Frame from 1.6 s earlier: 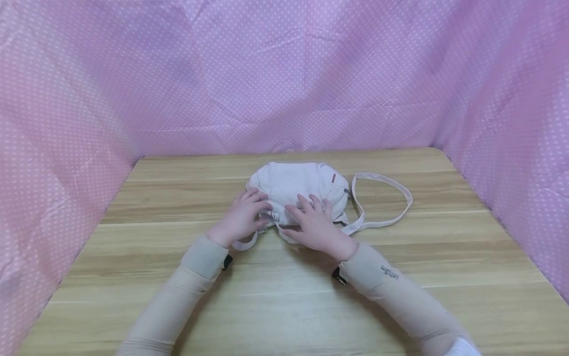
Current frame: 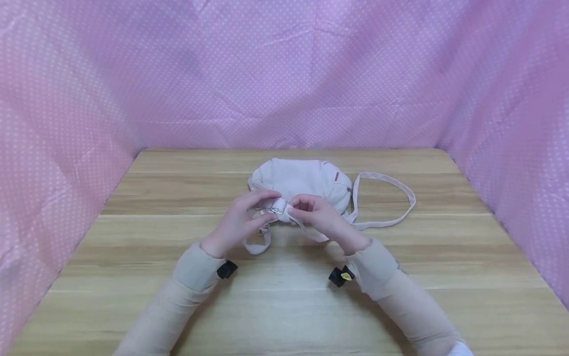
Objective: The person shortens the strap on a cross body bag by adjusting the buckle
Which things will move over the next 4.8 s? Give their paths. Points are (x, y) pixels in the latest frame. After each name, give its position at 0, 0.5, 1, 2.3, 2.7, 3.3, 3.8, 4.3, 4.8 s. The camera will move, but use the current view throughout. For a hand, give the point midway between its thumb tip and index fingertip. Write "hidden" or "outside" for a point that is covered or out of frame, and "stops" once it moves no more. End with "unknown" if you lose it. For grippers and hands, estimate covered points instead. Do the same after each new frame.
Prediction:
white crossbody bag strap with buckle: (279, 207) (282, 212) (280, 209) (281, 214) (278, 213) (281, 217) stops
left hand: (276, 209) (282, 215) (278, 209) (282, 218) (278, 216) (282, 219) (285, 224) stops
right hand: (286, 214) (288, 218) (295, 218) (288, 219) (292, 215) (290, 217) (291, 214) (301, 215) (293, 213)

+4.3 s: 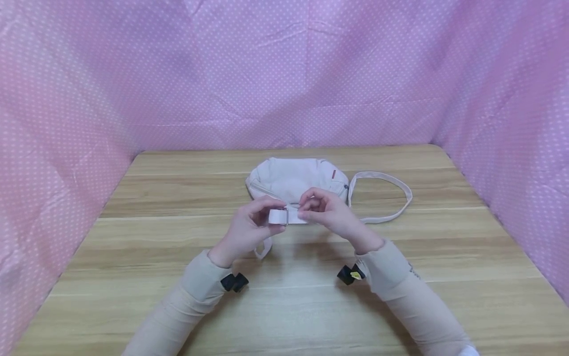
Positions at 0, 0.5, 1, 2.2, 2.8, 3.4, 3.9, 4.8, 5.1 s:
white crossbody bag strap with buckle: (281, 216) (279, 218) (283, 215) (308, 211) (320, 202) (302, 202) (289, 204) (287, 210) (286, 211)
left hand: (282, 218) (286, 220) (282, 213) (258, 225) (239, 223) (269, 208) (289, 207) (284, 214) (284, 215)
right hand: (298, 212) (291, 211) (293, 212) (313, 207) (327, 197) (310, 199) (297, 201) (303, 217) (299, 217)

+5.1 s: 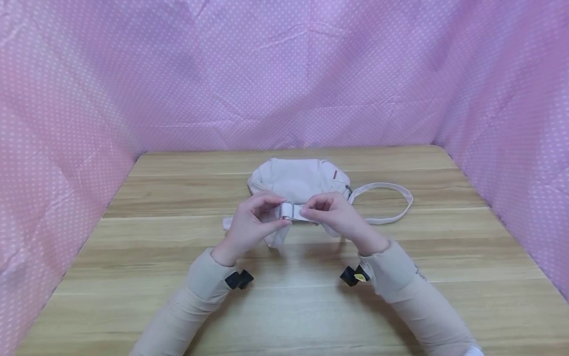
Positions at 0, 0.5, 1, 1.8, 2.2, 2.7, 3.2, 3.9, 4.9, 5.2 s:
white crossbody bag strap with buckle: (287, 211) (289, 214) (290, 214) (287, 214) (288, 216) (291, 216) (290, 217) (290, 217) (303, 208) (305, 205)
left hand: (285, 214) (288, 220) (286, 219) (288, 220) (291, 221) (289, 221) (289, 221) (292, 221) (278, 224) (269, 226)
right hand: (300, 217) (296, 210) (301, 215) (299, 212) (300, 214) (306, 219) (304, 215) (300, 214) (312, 206) (313, 206)

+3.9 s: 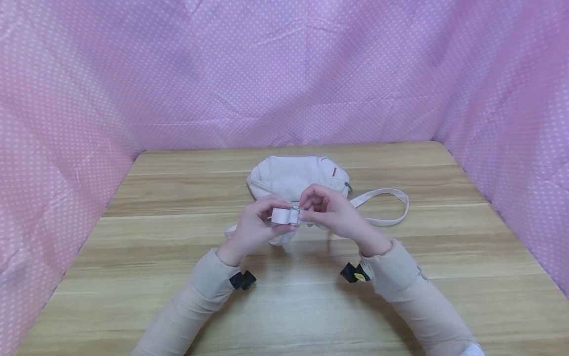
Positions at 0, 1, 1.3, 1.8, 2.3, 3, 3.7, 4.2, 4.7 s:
white crossbody bag strap with buckle: (288, 216) (301, 207) (303, 204) (319, 203) (328, 200) (293, 204) (285, 205) (288, 206) (289, 210)
left hand: (291, 220) (276, 223) (267, 225) (246, 221) (236, 217) (281, 209) (283, 209) (285, 209) (289, 214)
right hand: (298, 213) (311, 204) (311, 205) (322, 200) (330, 195) (294, 200) (293, 205) (305, 210) (297, 212)

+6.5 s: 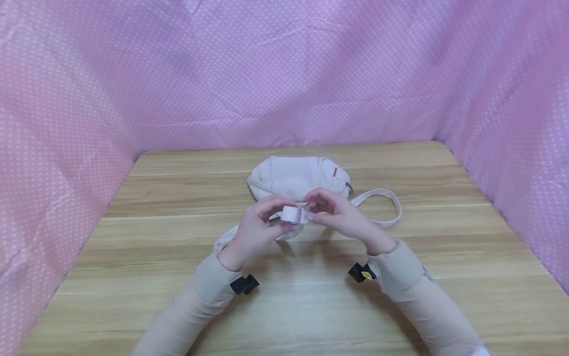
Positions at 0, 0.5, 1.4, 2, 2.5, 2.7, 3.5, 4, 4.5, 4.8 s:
white crossbody bag strap with buckle: (293, 215) (290, 214) (290, 214) (301, 203) (309, 203) (320, 206) (316, 203) (293, 206) (288, 208) (285, 209)
left hand: (294, 218) (292, 217) (296, 217) (289, 224) (271, 229) (252, 228) (250, 207) (290, 209) (290, 213) (285, 214)
right hand: (303, 212) (308, 217) (301, 212) (311, 201) (318, 200) (323, 200) (318, 198) (293, 200) (292, 205) (300, 208)

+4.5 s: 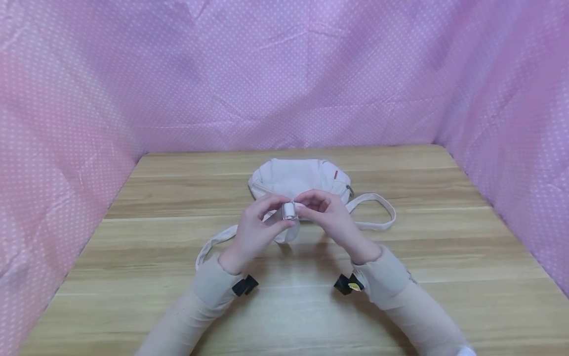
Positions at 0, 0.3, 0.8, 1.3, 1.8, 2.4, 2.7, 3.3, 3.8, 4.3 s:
white crossbody bag strap with buckle: (289, 210) (286, 211) (287, 214) (285, 216) (284, 215) (285, 216) (285, 218) (287, 221) stops
right hand: (293, 206) (300, 209) (299, 217) (291, 215) (296, 213) (298, 214) (296, 214) (291, 213) (301, 214) (305, 220)

